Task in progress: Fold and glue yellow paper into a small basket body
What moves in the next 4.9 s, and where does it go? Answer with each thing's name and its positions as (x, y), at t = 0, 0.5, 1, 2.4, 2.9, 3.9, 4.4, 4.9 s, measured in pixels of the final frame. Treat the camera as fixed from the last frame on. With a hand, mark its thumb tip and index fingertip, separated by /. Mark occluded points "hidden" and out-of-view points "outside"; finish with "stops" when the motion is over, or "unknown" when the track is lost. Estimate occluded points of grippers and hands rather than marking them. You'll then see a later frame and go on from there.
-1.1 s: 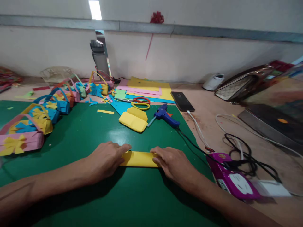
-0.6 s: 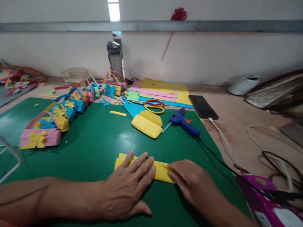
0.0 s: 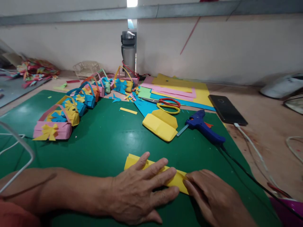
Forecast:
long folded yellow paper strip: (158, 173) (158, 173) (159, 172) (160, 174) (163, 179) stops
left hand: (164, 223)/(177, 190) outside/(174, 192) outside/(174, 191) outside/(178, 192) outside/(178, 195) outside/(179, 194) outside/(177, 196) outside/(178, 198)
right hand: (188, 176)/(187, 187) (189, 176)/(187, 186) (190, 177)/(190, 189) (191, 174)/(191, 190) (197, 194)/(207, 197) (207, 189)/(208, 195) (206, 188)/(198, 179) (200, 224)/(190, 195)

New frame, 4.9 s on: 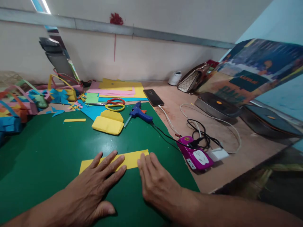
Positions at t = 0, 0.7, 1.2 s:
left hand: (115, 212)/(128, 169) (125, 199)/(134, 167) (94, 194)/(106, 171)
right hand: (144, 177)/(137, 162) (144, 172)/(135, 164) (156, 170)/(147, 165)

